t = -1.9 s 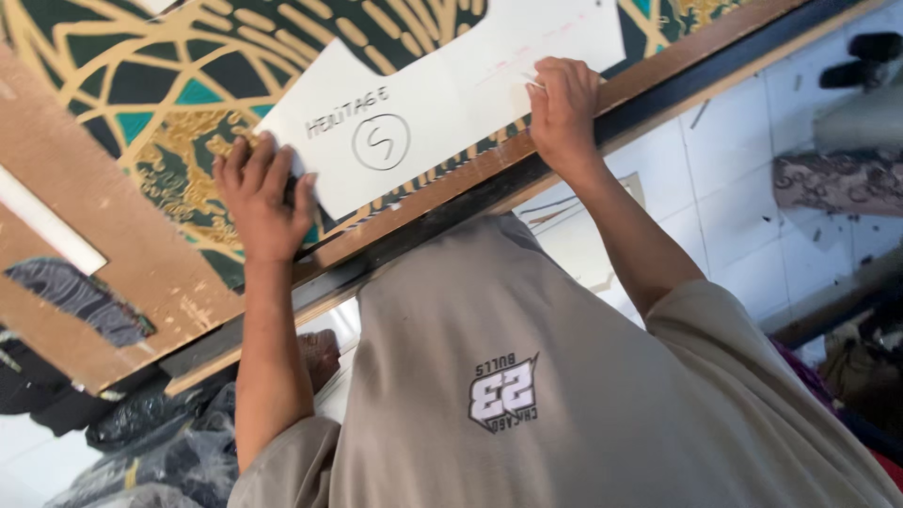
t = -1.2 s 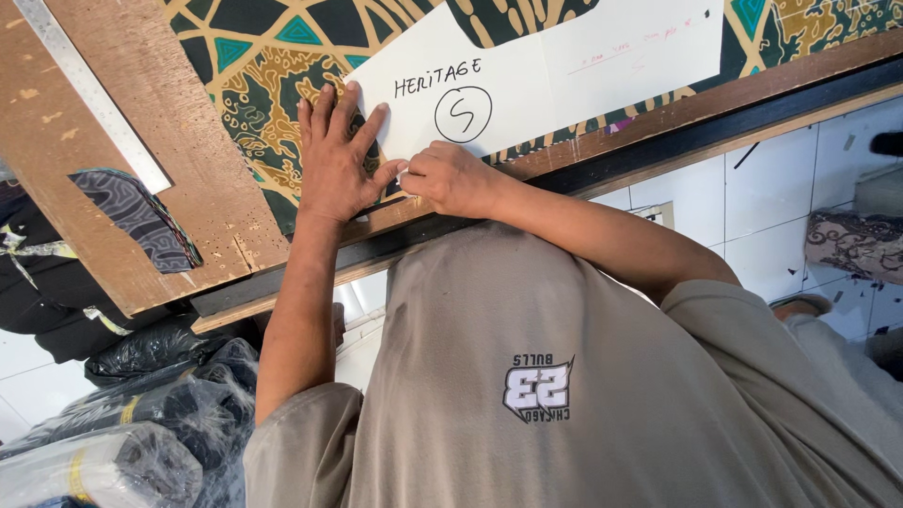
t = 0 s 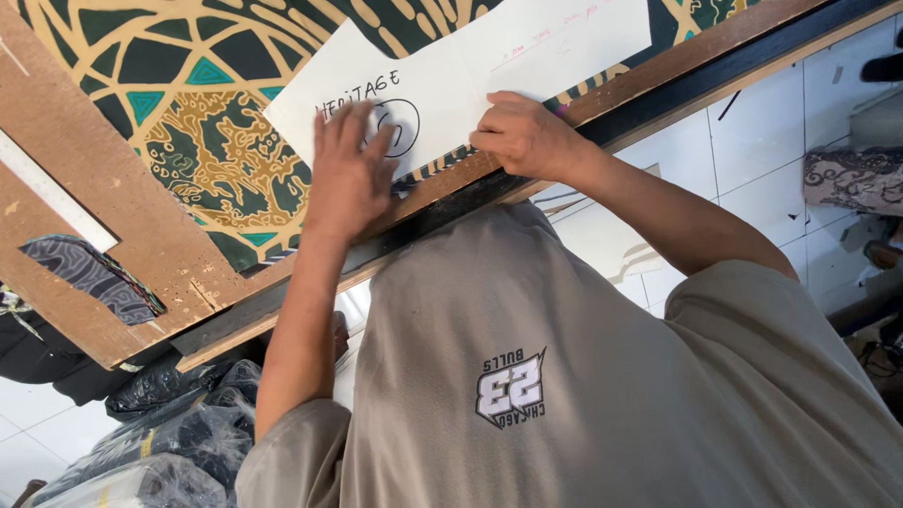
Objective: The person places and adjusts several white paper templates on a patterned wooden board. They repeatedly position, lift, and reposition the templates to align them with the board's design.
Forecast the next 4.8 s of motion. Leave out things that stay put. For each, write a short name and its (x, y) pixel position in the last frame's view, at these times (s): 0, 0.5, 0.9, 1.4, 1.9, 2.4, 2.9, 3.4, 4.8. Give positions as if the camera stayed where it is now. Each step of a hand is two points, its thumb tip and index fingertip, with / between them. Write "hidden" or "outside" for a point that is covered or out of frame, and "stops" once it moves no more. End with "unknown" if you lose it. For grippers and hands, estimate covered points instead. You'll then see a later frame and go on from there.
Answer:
small white tailor's chalk: hidden hidden hidden hidden outside outside (660, 84) outside hidden
left hand: (393, 167)/(392, 128) (447, 132)/(485, 96) (496, 121)/(515, 81) (556, 66)/(595, 35) (602, 45)/(609, 19) (625, 27)/outside (623, 31)/outside (522, 59)/(520, 18) (369, 123)/(339, 82)
right hand: (488, 138)/(476, 143) (525, 127)/(520, 127) (586, 92)/(581, 90) (660, 59)/(651, 57) outside outside (664, 79)/(658, 66) outside outside

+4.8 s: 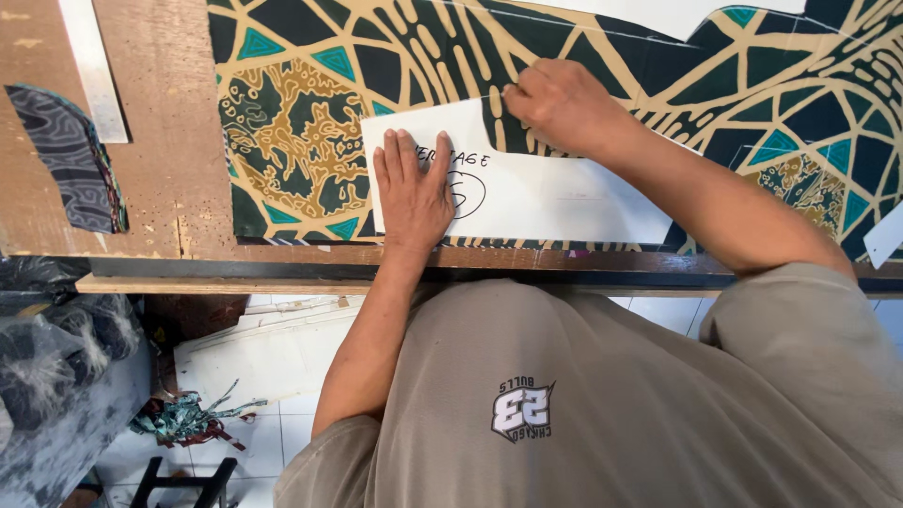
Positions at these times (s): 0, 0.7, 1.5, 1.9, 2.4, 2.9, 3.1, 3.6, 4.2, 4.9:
small white tailor's chalk: hidden (491, 101) (489, 109) (512, 136) (561, 136) (611, 137) (594, 146) (577, 152) (610, 133) (654, 107)
left hand: (441, 176)/(441, 133) (446, 179)/(470, 128) (476, 169)/(471, 128) (476, 172)/(470, 130) (477, 180)/(499, 166) (476, 186)/(495, 163) (548, 204)/(567, 177) (583, 215)/(599, 183) stops
right hand: (528, 107)/(509, 93) (494, 101)/(496, 91) (492, 109)/(495, 105) (519, 137)/(513, 132) (515, 154)/(504, 145) (625, 140)/(613, 129) (607, 147)/(597, 143) (589, 153)/(582, 146) (619, 147)/(610, 147) (665, 108)/(664, 100)

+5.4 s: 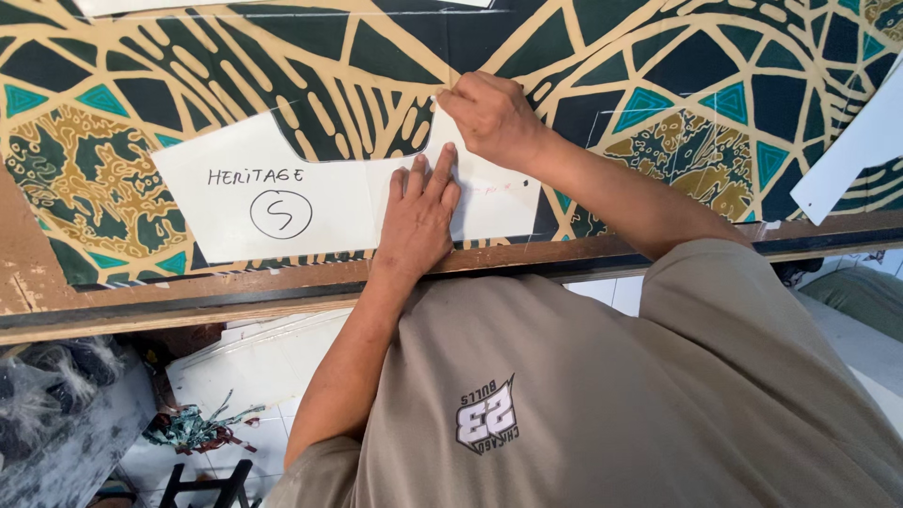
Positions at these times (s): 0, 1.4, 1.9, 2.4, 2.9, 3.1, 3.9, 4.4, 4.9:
white notched yoke template marked HERITAGE S: (360, 202) (339, 212) outside outside outside stops
small white tailor's chalk: (439, 96) (538, 315) (525, 308) (631, 304) hidden hidden hidden hidden hidden
long white collar template with flared ends: (851, 155) (851, 155) (851, 155) (851, 155) outside outside outside outside outside
curved white collar-band template: hidden hidden hidden hidden hidden hidden outside (878, 29) (783, 95)
left hand: (437, 212)/(444, 194) (372, 220)/(357, 204) outside outside (625, 176)/(632, 142) (686, 173)/(684, 144) (834, 124)/(821, 93) (844, 147)/(832, 117) (705, 249)/(735, 209)
right hand: (453, 104)/(440, 95) (546, 310)/(545, 309) (526, 301)/(529, 301) (629, 303)/(625, 300) (780, 183)/(844, 181) (773, 178)/(819, 179) (831, 137)/(873, 134) (779, 192)/(768, 177) outside

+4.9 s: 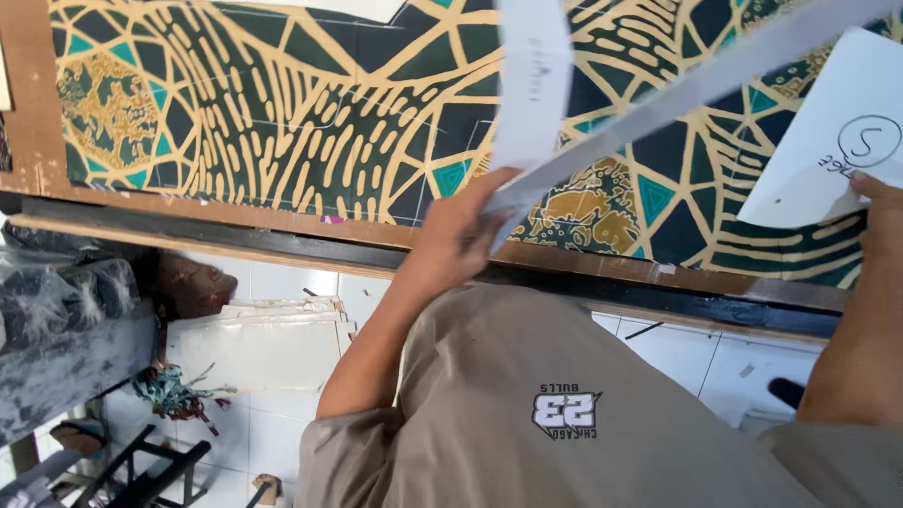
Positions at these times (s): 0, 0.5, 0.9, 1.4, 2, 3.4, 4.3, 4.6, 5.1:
long white collar template with flared ends: (705, 78) (123, 221) (127, 191) (225, 167) (270, 151) (292, 162) stops
curved white collar-band template: (536, 71) (93, 168) (143, 148) (88, 212) outside (289, 46) (284, 47) (347, 69) (297, 50)
left hand: (501, 218)/(509, 173) (264, 266)/(219, 250) (251, 226)/(233, 198) (101, 204)/(107, 199) (115, 126)/(100, 108) (154, 60)/(127, 42) (141, 68)/(125, 49) (94, 66)/(95, 50) (137, 69)/(131, 53)
right hand: (843, 157)/(866, 131) (749, 133)/(755, 123) (364, 220)/(357, 207) (410, 191)/(411, 183) (306, 185)/(313, 152) (436, 82)/(452, 63) (457, 82)/(468, 66) (470, 86)/(480, 72) (460, 96)/(469, 71)

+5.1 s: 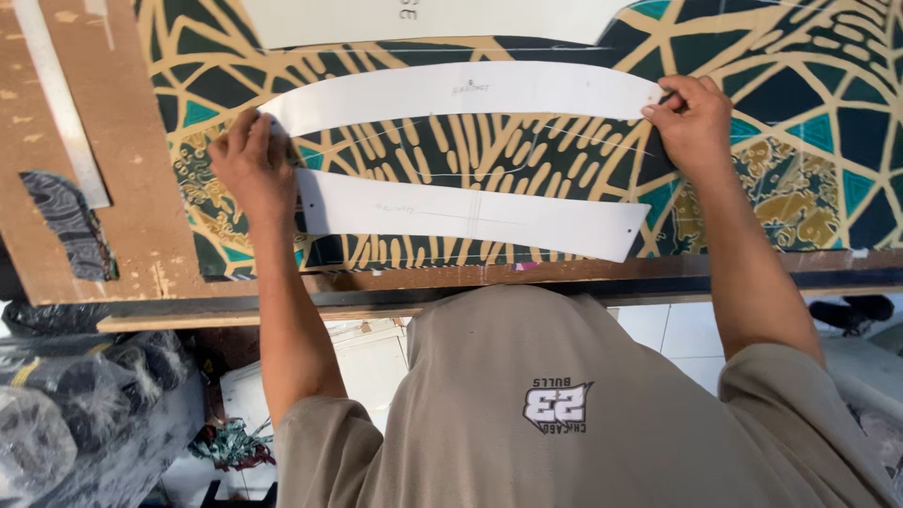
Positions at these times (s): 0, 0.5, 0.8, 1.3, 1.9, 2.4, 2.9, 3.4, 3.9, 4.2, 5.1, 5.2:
small white tailor's chalk: hidden hidden hidden hidden hidden (552, 43) (474, 58) (364, 85) (264, 110) (269, 109) (378, 102) (391, 101)
left hand: (274, 137)/(266, 120) (273, 140)/(271, 120) (273, 135)/(272, 118) (284, 134)/(281, 119) (292, 138)/(283, 120) (318, 155)/(304, 131) (281, 135)/(286, 103) (297, 111)/(313, 96) (295, 91)/(304, 95) (301, 93)/(316, 96) (300, 123)/(329, 92) (303, 123)/(334, 93)
right hand: (648, 111)/(661, 84) (653, 99)/(659, 84) (651, 98)/(659, 81) (647, 104)/(661, 82) (672, 93)/(681, 86) (538, 44)/(541, 30) (473, 80)/(469, 68) (305, 131)/(292, 125) (268, 114)/(262, 100) (273, 115)/(267, 106) (301, 141)/(286, 136) (306, 144)/(293, 137)

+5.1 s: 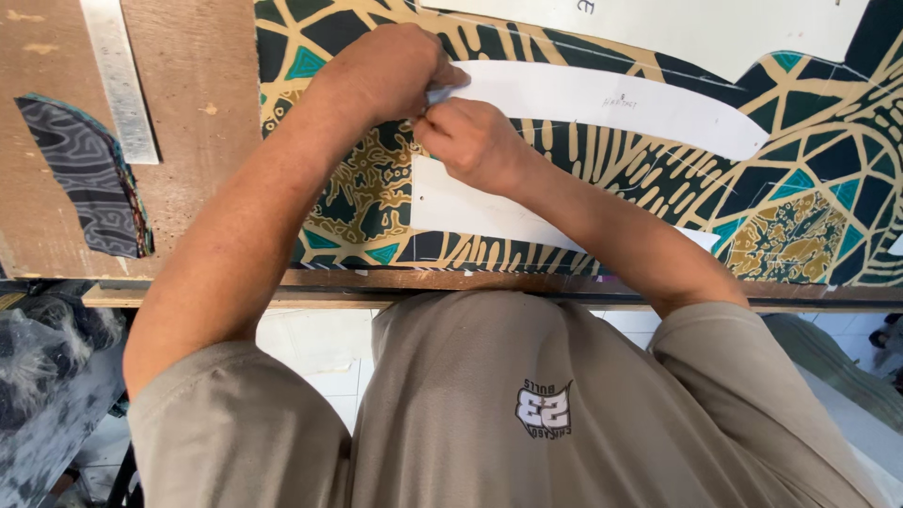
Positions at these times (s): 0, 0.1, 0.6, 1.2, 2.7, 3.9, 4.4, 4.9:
small white tailor's chalk: (530, 104) (544, 106) (614, 117) hidden hidden (707, 142) (676, 133) hidden
left hand: (415, 101)/(459, 72) (419, 102)/(465, 75) (425, 88)/(472, 76) (563, 110)/(604, 89) (590, 129)/(629, 105) (629, 138)/(661, 112) (641, 138)/(664, 117) (629, 140)/(658, 118)
right hand: (434, 132)/(422, 125) (437, 135)/(429, 127) (622, 124)/(612, 120) (602, 133)/(606, 130) (694, 146)/(691, 138) (710, 145)/(713, 136) (683, 142)/(683, 132) (731, 154)/(729, 145)

